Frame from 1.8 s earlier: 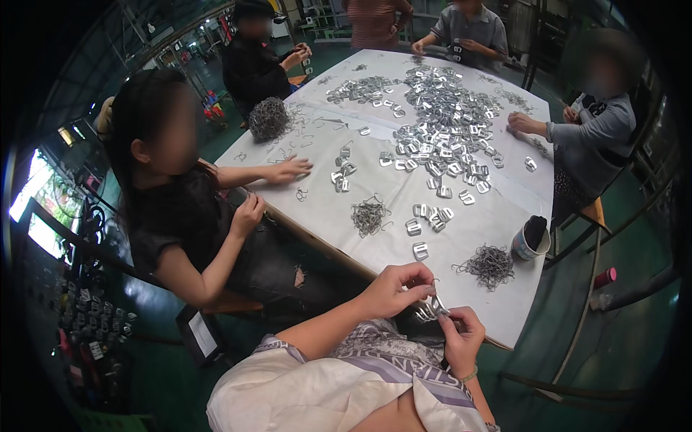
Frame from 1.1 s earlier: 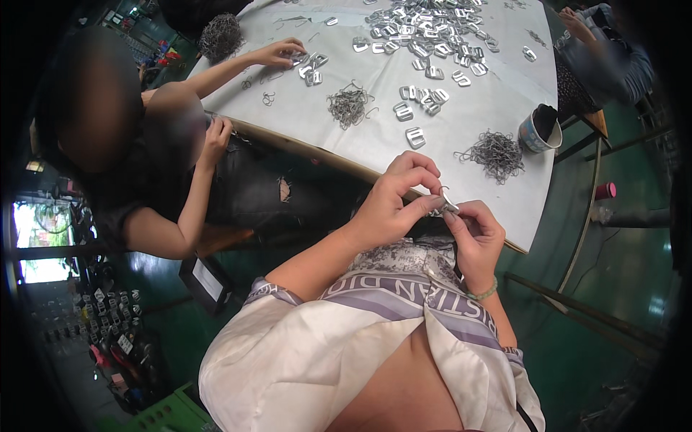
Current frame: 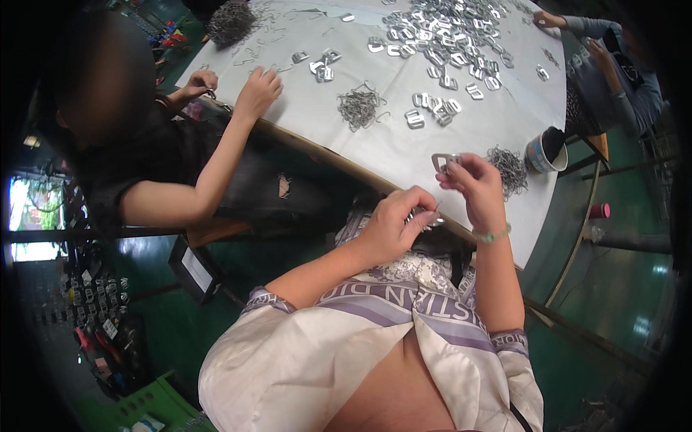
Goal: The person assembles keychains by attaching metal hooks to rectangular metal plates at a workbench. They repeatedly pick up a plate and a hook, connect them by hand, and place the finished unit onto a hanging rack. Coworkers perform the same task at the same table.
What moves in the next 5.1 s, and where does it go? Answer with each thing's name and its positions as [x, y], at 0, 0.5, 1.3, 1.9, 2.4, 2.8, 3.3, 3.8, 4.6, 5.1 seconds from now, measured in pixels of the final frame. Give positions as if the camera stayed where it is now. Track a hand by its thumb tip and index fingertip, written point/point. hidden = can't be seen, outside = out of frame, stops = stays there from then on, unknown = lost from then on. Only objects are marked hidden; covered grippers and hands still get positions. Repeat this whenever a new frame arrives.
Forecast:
long chain of metal plates and hooks: [428, 218] [445, 222] [446, 225] [454, 220] [443, 222] [446, 222] [444, 234] [453, 219] [459, 225] [453, 232]
slotted metal plate: [443, 163] [457, 209] [459, 220] [464, 217] [459, 219] [456, 222] hidden hidden hidden hidden
slotted metal plate: [452, 107] [452, 107] [452, 107] [452, 107] [452, 107] [452, 107] [455, 105] [467, 187] [480, 224] [475, 230]
wire hook: hidden hidden [462, 161] [462, 201] [456, 205] [459, 202] [452, 221] hidden hidden hidden
left hand: [429, 214]/[429, 210] [439, 226]/[441, 220] [462, 152]/[456, 155] [455, 212]/[455, 205] [448, 212]/[454, 211] [448, 213]/[453, 208] [438, 229]/[443, 223] [449, 211]/[450, 205] [448, 174]/[451, 170] [467, 151]/[464, 152]
right hand: [448, 166]/[447, 165] [456, 222]/[459, 215] [455, 235]/[460, 229] [457, 226]/[462, 223] [451, 225]/[455, 222] [448, 230]/[452, 225] [459, 110]/[455, 97] [471, 192]/[465, 190] [470, 236]/[472, 230] [465, 240]/[467, 235]

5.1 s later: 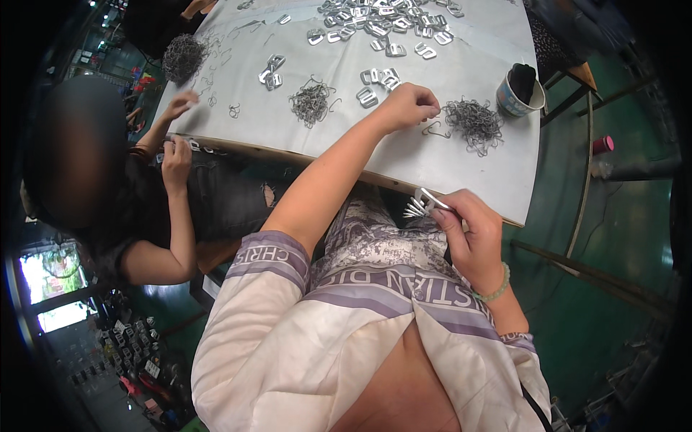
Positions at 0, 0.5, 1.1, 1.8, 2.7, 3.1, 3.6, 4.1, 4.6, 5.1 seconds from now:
long chain of metal plates and hooks: [422, 205] [420, 192] [405, 194] [373, 213] [212, 185] [173, 214] [162, 358] [216, 409] [204, 421] [219, 423]
slotted metal plate: [434, 200] [425, 187] [406, 189] [370, 197] hidden hidden hidden hidden hidden hidden
wire hook: [441, 110] [415, 97] [406, 177] [369, 184] hidden hidden hidden hidden hidden hidden
left hand: [434, 115]/[432, 117] [416, 110]/[415, 111] [400, 192]/[394, 185] [366, 198]/[358, 198] unknown
right hand: [438, 212]/[438, 205] [434, 201]/[432, 194] [410, 195]/[407, 189] [377, 197]/[370, 187] [384, 150]/[388, 133] [397, 162]/[379, 127] [374, 164]/[363, 126] [377, 163]/[369, 121] [380, 162]/[376, 118] [392, 142]/[380, 109]

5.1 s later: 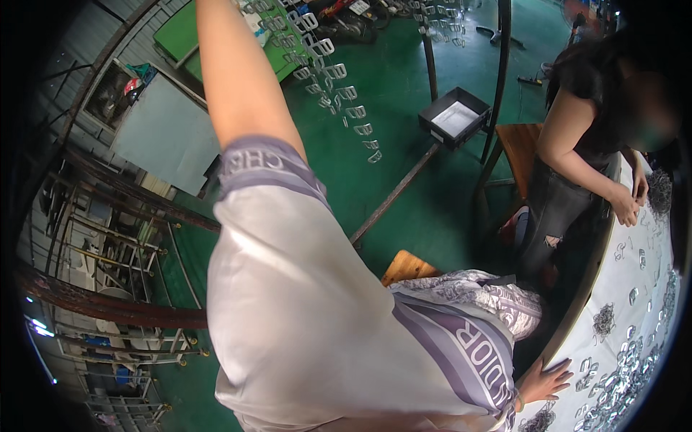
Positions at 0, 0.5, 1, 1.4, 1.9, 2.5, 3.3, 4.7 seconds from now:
long chain of metal plates and hooks: [330, 70] [327, 79] [338, 83] [331, 86] [340, 63] [340, 63] [340, 63] hidden
short chain of metal plates and hooks: hidden hidden hidden hidden [463, 185] [559, 334] [536, 371] [528, 379]
slotted metal plate: [584, 360] [584, 360] [584, 360] [584, 360] [584, 360] [582, 361] [542, 375] [530, 381]
small pile of wire hooks: [603, 320] [603, 320] [603, 320] [603, 320] [603, 320] [603, 320] [603, 320] [604, 299]
left hand: outside [356, 151]/[353, 145] [370, 126]/[367, 127] [368, 133]/[364, 135] [456, 176]/[455, 174] [560, 324]/[565, 328] [524, 365]/[530, 366] [601, 319]/[608, 318]
right hand: [544, 360]/[570, 360] [543, 361]/[569, 363] [544, 360]/[569, 363] [544, 359]/[570, 360] [544, 355]/[567, 363] [577, 362]/[575, 364] [534, 383]/[536, 382] [519, 388]/[525, 388]

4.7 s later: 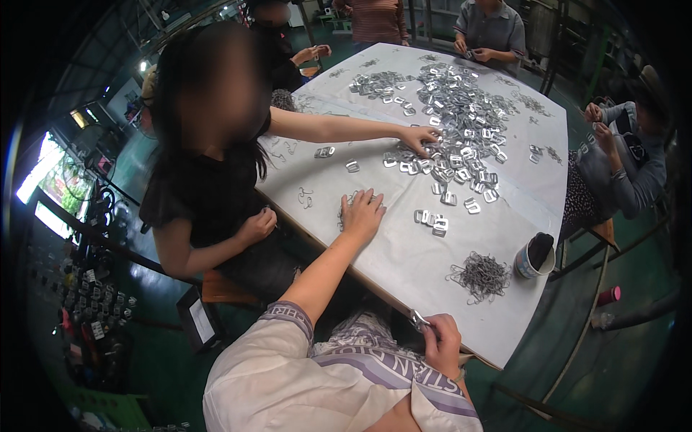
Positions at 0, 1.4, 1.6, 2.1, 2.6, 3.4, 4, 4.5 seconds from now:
slotted metal plate: [419, 319] [412, 324] [409, 324] [410, 331] [409, 332] [419, 332] [434, 326] [425, 331]
large pile of wire hooks: [481, 275] [481, 275] [481, 275] [481, 275] [493, 281] [497, 257] stops
handful of metal plates: [460, 179] [456, 206] [440, 208] [444, 205] [435, 207] stops
wire hook: hidden hidden hidden hidden hidden [461, 268] [420, 321] [424, 321]
left hand: [379, 209]/[379, 197] [445, 205]/[443, 199] [426, 206]/[422, 203] [459, 217]/[463, 208] [483, 279]/[494, 266] [443, 262]/[444, 260] [418, 330]/[419, 325] [414, 327]/[423, 321]
right hand: [426, 329]/[426, 323] [416, 336]/[417, 326] [415, 336]/[416, 326] [417, 342]/[417, 332] [415, 345]/[417, 336] [422, 344]/[424, 337] [432, 335]/[434, 331] [425, 336]/[426, 331]

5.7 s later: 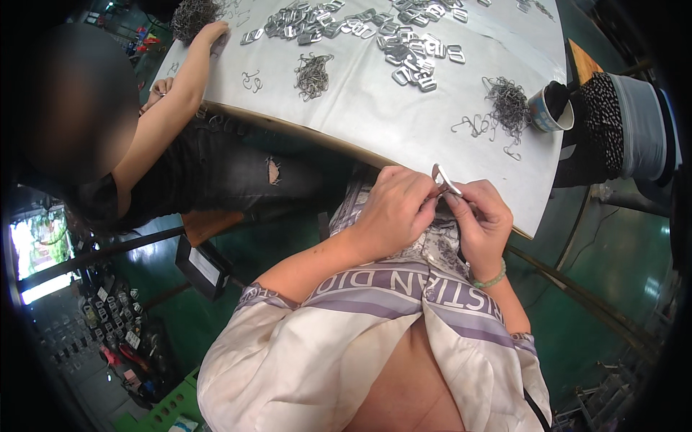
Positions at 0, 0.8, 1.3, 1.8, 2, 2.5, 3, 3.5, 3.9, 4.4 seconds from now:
short chain of metal plates and hooks: [441, 188] [445, 209] [442, 202] [443, 213] [437, 212] [437, 179] [434, 196] [441, 206] [439, 209] [434, 211]
slotted metal plate: [446, 180] [452, 205] [455, 204] hidden hidden hidden hidden hidden hidden hidden
slotted metal plate: [427, 83] [427, 83] [427, 83] [440, 81] [432, 78] [438, 154] [449, 184] [449, 207] [446, 210] [441, 211]
wire hook: [458, 125] [456, 127] [454, 190] hidden hidden hidden hidden hidden hidden hidden
wire hook: hidden hidden hidden hidden hidden hidden [479, 126] [475, 125] [456, 131] [454, 129]
left hand: [428, 204]/[433, 196] [440, 129]/[440, 128] [441, 201]/[445, 194] [430, 212]/[441, 207] [425, 212]/[434, 205] [426, 185]/[428, 177] [419, 177]/[423, 169] [459, 115]/[460, 116] [439, 123]/[438, 124] [441, 130]/[440, 130]
right hand: [450, 198]/[449, 185] [456, 217]/[457, 211] [450, 211]/[451, 206] [430, 89]/[443, 80] [424, 85]/[437, 81] [442, 161]/[433, 161] [452, 196]/[454, 192] [445, 221]/[447, 212] [443, 223]/[444, 212] [439, 224]/[438, 215]

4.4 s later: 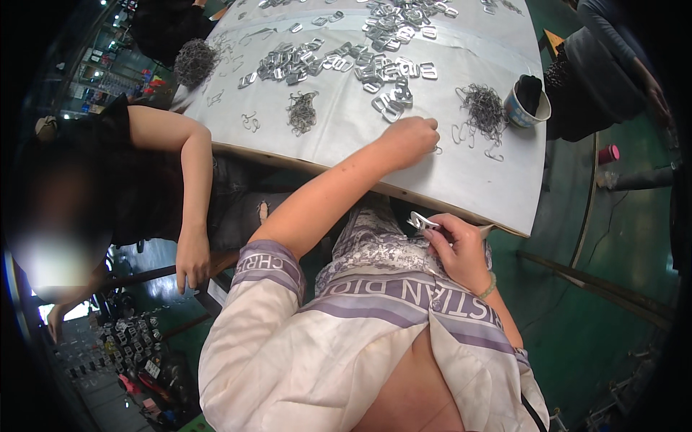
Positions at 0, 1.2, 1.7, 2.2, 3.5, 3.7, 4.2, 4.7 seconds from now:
short chain of metal plates and hooks: [422, 222] [413, 225] [409, 226] [424, 209] [422, 212] [416, 212] [417, 219] [419, 201]
slotted metal plate: [428, 71] [428, 71] [436, 65] [420, 185] [428, 205] [422, 210] hidden hidden
slotted metal plate: hidden [390, 113] [390, 113] [390, 113] [390, 113] [390, 113] [396, 109] [424, 172]
wire hook: [435, 143] [411, 212] hidden hidden hidden hidden hidden hidden
wire hook: hidden [422, 148] [422, 148] [422, 148] [414, 197] [417, 195] [415, 206] hidden
left hand: [425, 146]/[425, 147] [401, 223]/[408, 216] [401, 229]/[406, 223] [412, 217]/[416, 209] [411, 208]/[409, 202] [411, 205]/[413, 199] [409, 219]/[412, 214] [405, 203]/[408, 196]
right hand: [427, 234]/[426, 226] [447, 184]/[443, 182] [434, 72]/[443, 65] [432, 197]/[425, 189] [429, 217]/[428, 211] [425, 220]/[423, 213] [395, 116]/[398, 103] [423, 172]/[422, 181]

